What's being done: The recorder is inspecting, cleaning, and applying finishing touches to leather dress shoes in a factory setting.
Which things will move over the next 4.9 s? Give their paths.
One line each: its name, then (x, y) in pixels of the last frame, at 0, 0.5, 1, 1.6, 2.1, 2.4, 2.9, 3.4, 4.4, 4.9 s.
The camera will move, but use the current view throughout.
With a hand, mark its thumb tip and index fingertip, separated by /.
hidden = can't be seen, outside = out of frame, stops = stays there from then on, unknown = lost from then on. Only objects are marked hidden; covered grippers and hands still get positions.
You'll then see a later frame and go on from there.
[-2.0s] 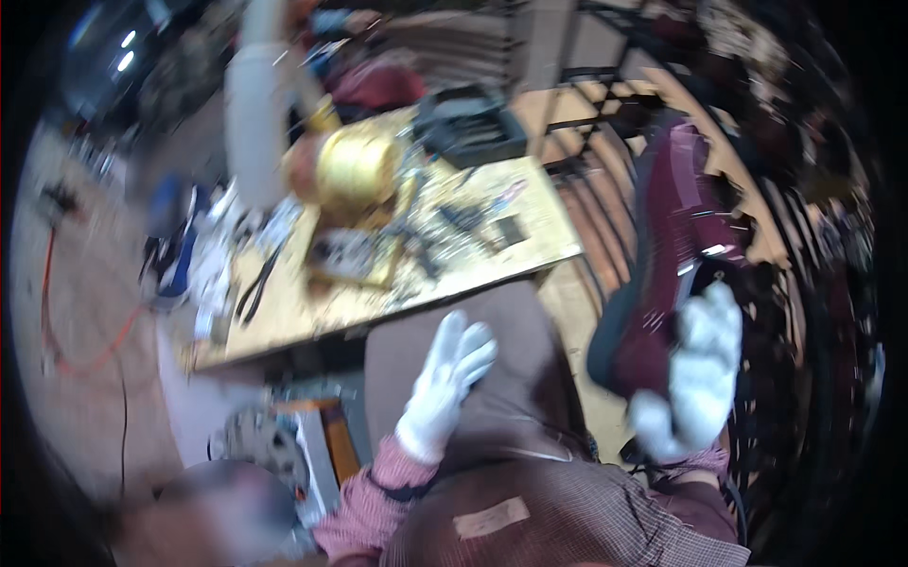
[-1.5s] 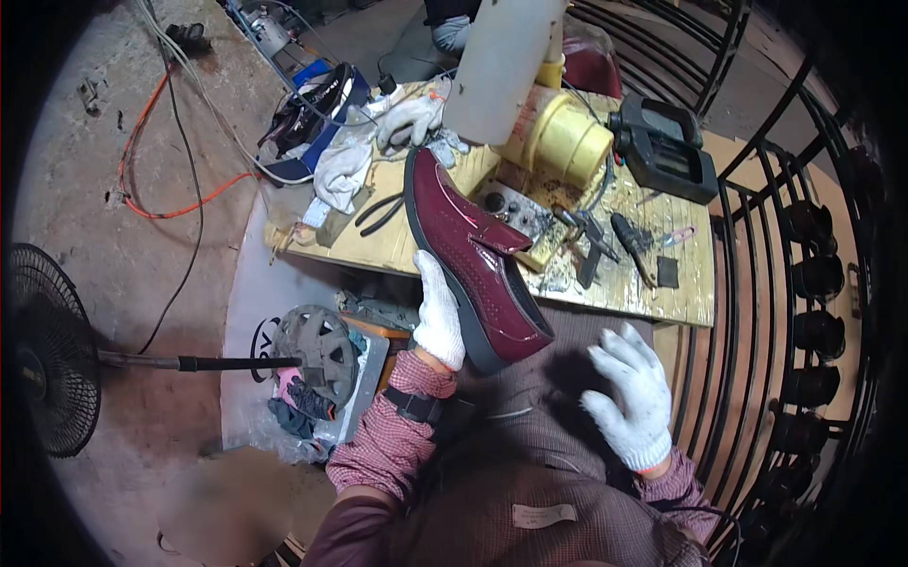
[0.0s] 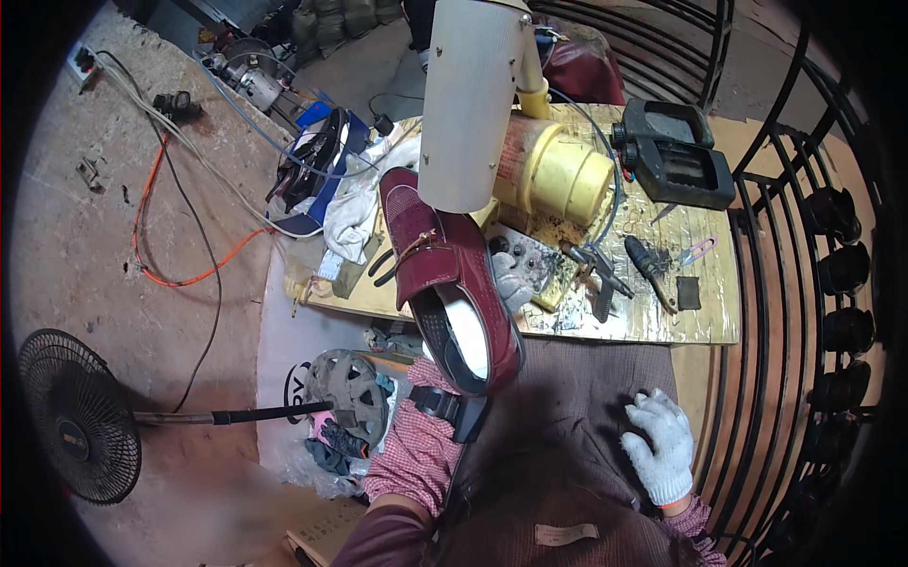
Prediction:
burgundy leather loafer: (448, 276) (502, 355) (535, 378) (548, 380) stops
left hand: (450, 274)/(483, 254) (469, 341)/(541, 353) (509, 363)/(530, 368) (548, 393)/(558, 373) (547, 399)/(550, 382) (548, 400)/(553, 380) (557, 411)/(555, 388) (566, 396)/(554, 379) (557, 415)/(567, 403) (565, 409)/(552, 384)
right hand: (622, 440)/(634, 414) (627, 429)/(641, 391) (630, 405)/(630, 370) (593, 397)/(584, 365) (580, 395)/(564, 354) (573, 403)/(561, 346) (577, 395)/(565, 346) (581, 390)/(571, 344) (574, 399)/(569, 349) (569, 399)/(558, 363)

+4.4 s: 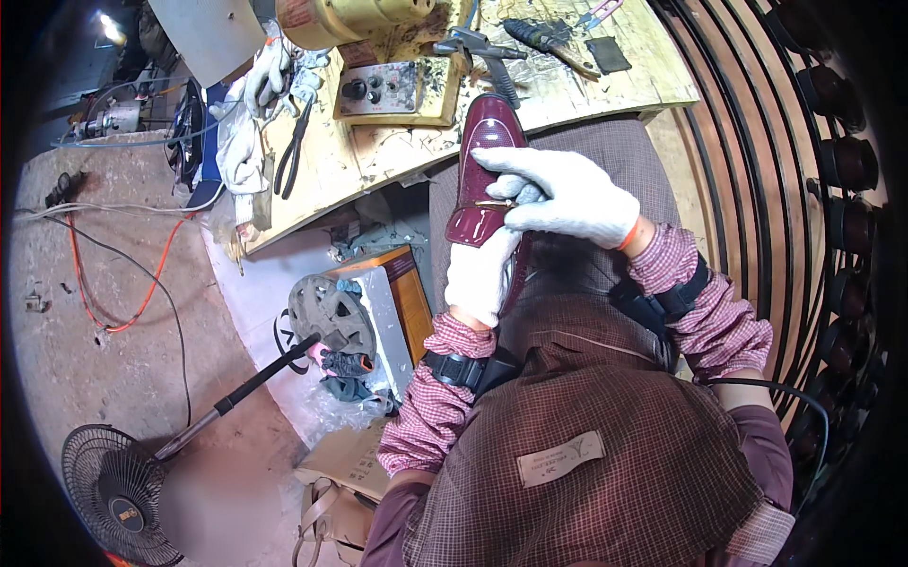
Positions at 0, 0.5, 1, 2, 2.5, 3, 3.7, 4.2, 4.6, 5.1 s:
left hand: (514, 241)/(518, 224) (519, 231)/(498, 209) (516, 224)/(499, 204) (519, 220)/(511, 205) (520, 240)/(524, 215) (522, 238)/(525, 219) (522, 240)/(525, 216) (522, 241)/(526, 210) (523, 243)/(529, 217) (523, 240)/(528, 218)
right hand: (516, 213)/(485, 159) (513, 216)/(480, 180) (518, 218)/(489, 156) (520, 214)/(489, 154) (522, 213)/(505, 141) (521, 205)/(501, 142) (520, 204)/(504, 133) (521, 202)/(484, 151) (538, 207)/(510, 156) (535, 198)/(515, 157)

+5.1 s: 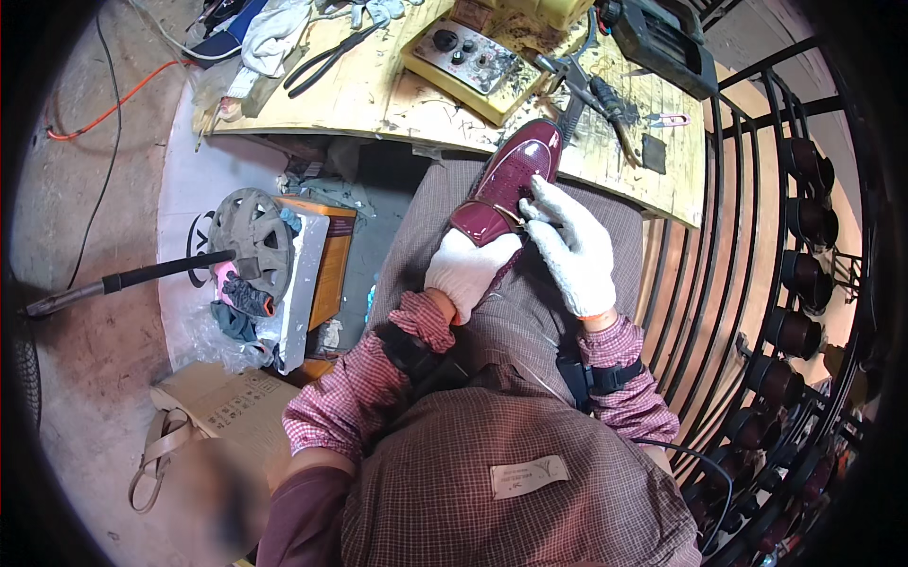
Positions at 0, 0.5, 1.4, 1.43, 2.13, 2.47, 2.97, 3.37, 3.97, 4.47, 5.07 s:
left hand: (497, 260)/(513, 243) (497, 258)/(512, 237) (497, 257)/(509, 238) (497, 257)/(510, 238) (501, 255)/(512, 238) (499, 256)/(512, 238) (501, 257)/(512, 237) (518, 239)/(508, 213) (516, 241)/(513, 213) (494, 257)/(504, 241) (500, 255)/(505, 240)
right hand: (534, 229)/(537, 185) (532, 227)/(530, 187) (533, 224)/(531, 188) (533, 224)/(531, 188) (530, 229)/(524, 193) (538, 231)/(529, 197) (523, 232)/(519, 190) (520, 226)/(513, 197) (520, 225)/(521, 197) stops

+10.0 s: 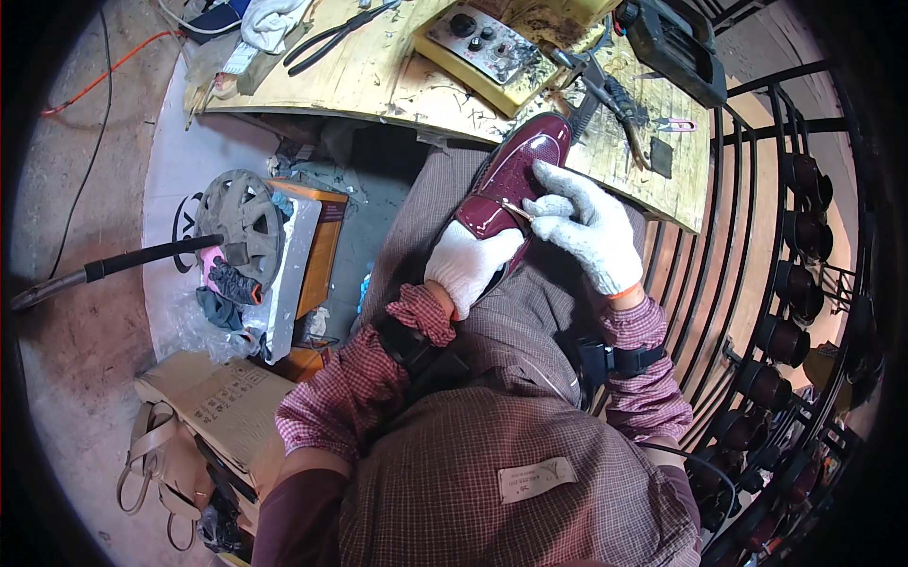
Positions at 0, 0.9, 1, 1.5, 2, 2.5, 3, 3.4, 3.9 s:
right hand: (538, 225)/(538, 172) (531, 230)/(544, 177) (533, 228)/(543, 177) (531, 238)/(530, 213) (534, 235)/(531, 210) (541, 233)/(535, 201) (538, 213)/(530, 175) (529, 220)/(521, 173) (533, 223)/(522, 177)

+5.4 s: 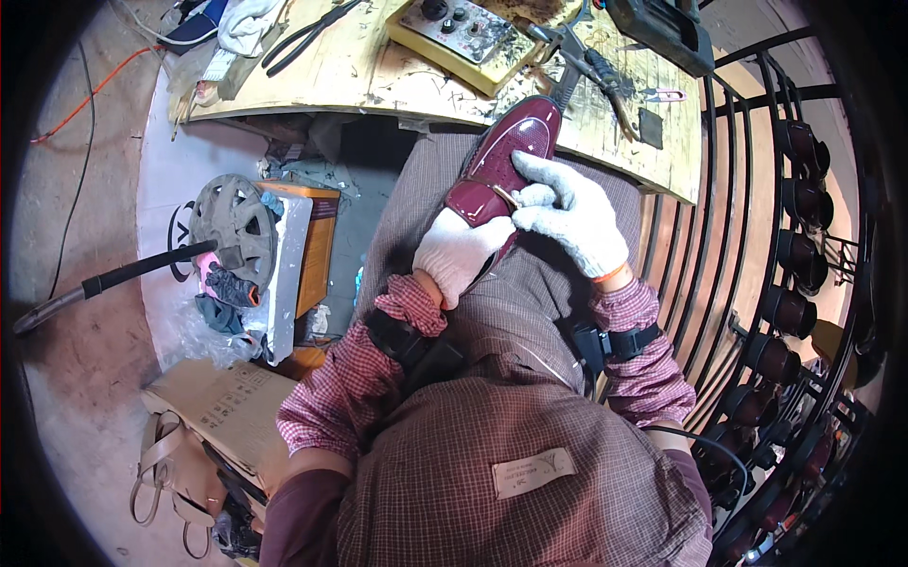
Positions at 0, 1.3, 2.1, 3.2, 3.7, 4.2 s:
burgundy leather loafer: (494, 187) (499, 197) (497, 200) (484, 192) (486, 186) (473, 178)
left hand: (494, 239)/(509, 220) (471, 197)/(501, 185) (480, 202)/(500, 189) (463, 190)/(473, 172) (447, 280)/(442, 241) (465, 206)/(474, 185)
right hand: (523, 216)/(519, 161) (522, 227)/(523, 194) (518, 226)/(529, 180) (488, 215)/(514, 143) (492, 206)/(514, 141) (493, 207)/(488, 145)

